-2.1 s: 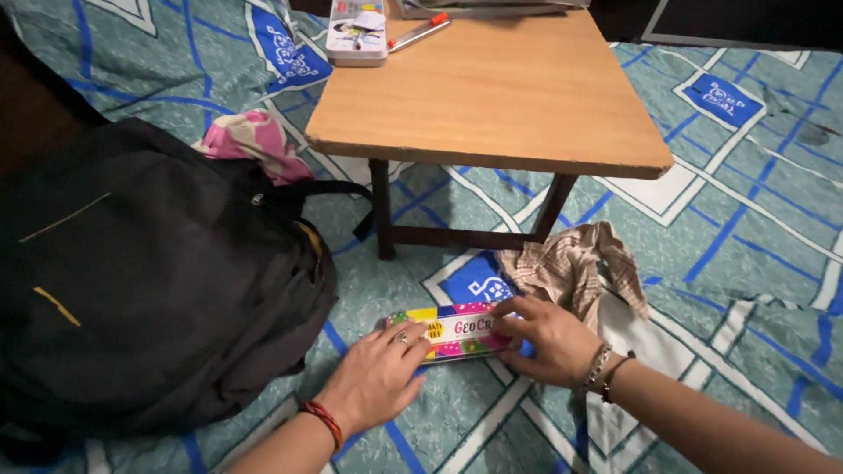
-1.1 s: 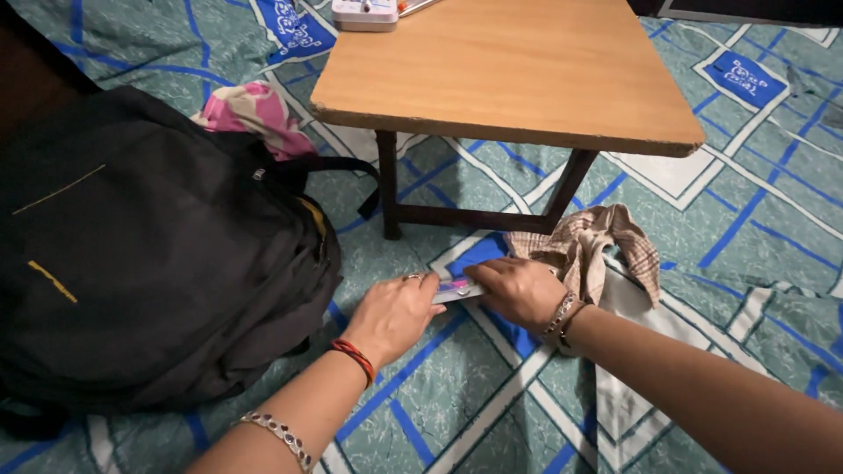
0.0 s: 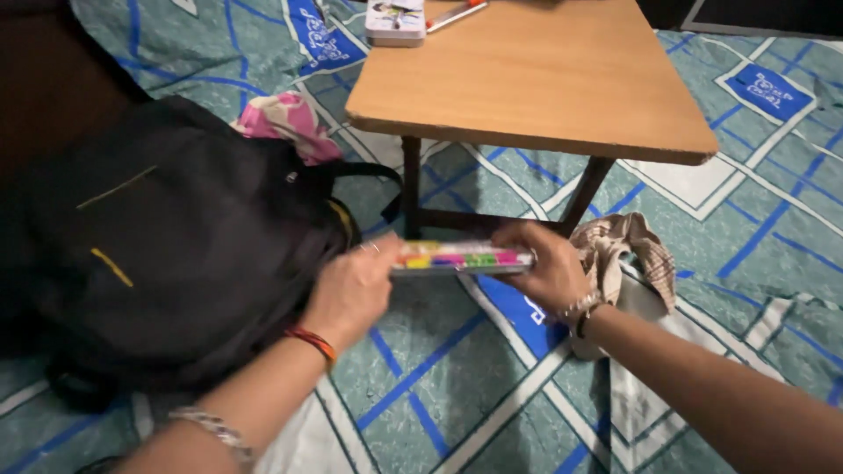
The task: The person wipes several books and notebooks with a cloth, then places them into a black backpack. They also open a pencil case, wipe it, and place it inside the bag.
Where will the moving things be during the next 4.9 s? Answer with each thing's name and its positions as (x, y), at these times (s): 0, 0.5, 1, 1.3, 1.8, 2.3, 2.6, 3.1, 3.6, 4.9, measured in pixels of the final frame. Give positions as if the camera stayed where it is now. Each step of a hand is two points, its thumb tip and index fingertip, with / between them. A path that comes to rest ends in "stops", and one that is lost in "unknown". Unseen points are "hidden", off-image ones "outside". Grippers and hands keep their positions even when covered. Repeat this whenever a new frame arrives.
colorful tin pencil case: (458, 258) (234, 186) (274, 202) (292, 197) (284, 189) (276, 184) (284, 205) (311, 187) (307, 216) (298, 208)
black backpack: (182, 248) (160, 254) (174, 253) (191, 250) (197, 256) (196, 257) (190, 252) (203, 251) (198, 251) (156, 242)
left hand: (381, 270)/(399, 251) (265, 248)/(205, 185) (268, 233)/(240, 185) (250, 219)/(211, 197) (183, 209)/(161, 208) (156, 213)/(154, 200) (228, 240)/(204, 232) (196, 229)/(162, 237) (169, 237)/(142, 201) (230, 233)/(240, 238)
right hand: (490, 280)/(492, 247) (293, 231)/(326, 211) (295, 237)/(341, 221) (302, 236)/(343, 213) (304, 242)/(319, 178) (298, 239)/(312, 181) (299, 254)/(320, 199) (319, 229)/(344, 177) (324, 264)/(330, 211) (265, 268)/(243, 242)

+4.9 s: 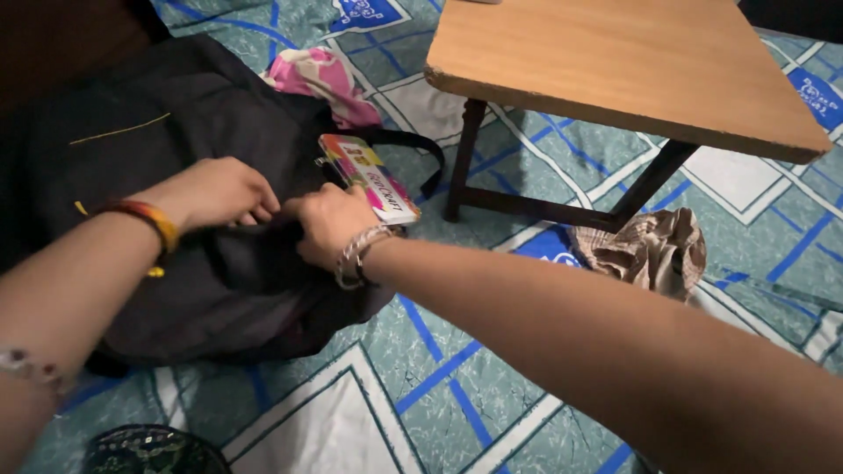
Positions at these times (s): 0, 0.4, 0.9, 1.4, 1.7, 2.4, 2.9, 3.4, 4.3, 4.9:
colorful tin pencil case: (370, 178) (370, 178) (370, 178) (370, 178) (386, 180) (283, 144) (282, 165) hidden hidden hidden
black backpack: (191, 204) (203, 207) (193, 206) (212, 217) (206, 219) (202, 210) (210, 215) (200, 211) (195, 222) (204, 213)
left hand: (266, 200)/(275, 207) (297, 219)/(298, 211) (277, 157)/(264, 149) (210, 118)/(189, 115) (258, 146)/(223, 122) (250, 188)/(237, 173) (202, 162)/(182, 142) (232, 162)/(204, 117) (162, 134)/(161, 133) (229, 162)/(212, 148)
right hand: (306, 242)/(284, 212) (336, 255)/(321, 238) (319, 245)/(313, 215) (296, 245)/(298, 217) (413, 222)/(402, 180) (353, 142)/(356, 121) (342, 136)/(335, 136) (254, 153)/(255, 154) (225, 137)/(215, 152) (245, 111)/(237, 95)

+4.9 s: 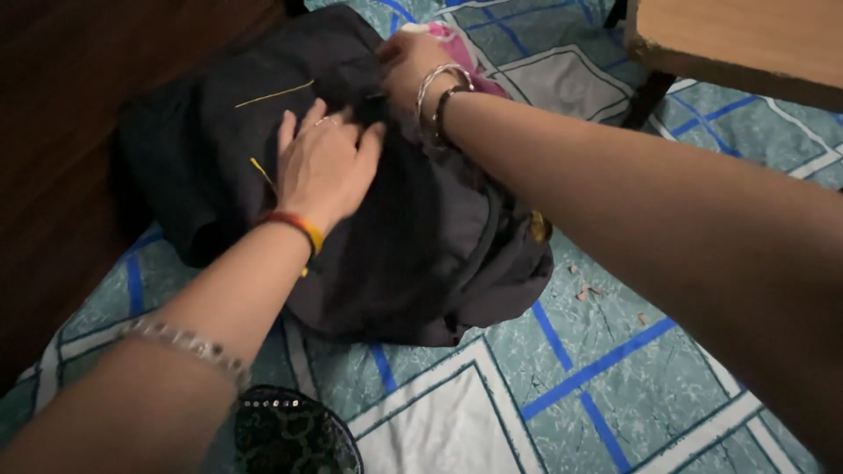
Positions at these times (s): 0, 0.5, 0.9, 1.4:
black backpack: (340, 182) (366, 184) stops
left hand: (379, 130)/(357, 115) (365, 116)/(339, 71) (352, 116)/(344, 79) (356, 122)/(337, 65)
right hand: (388, 77)/(379, 60) (369, 97)/(345, 64) (367, 82)/(359, 67) (372, 100)/(357, 75)

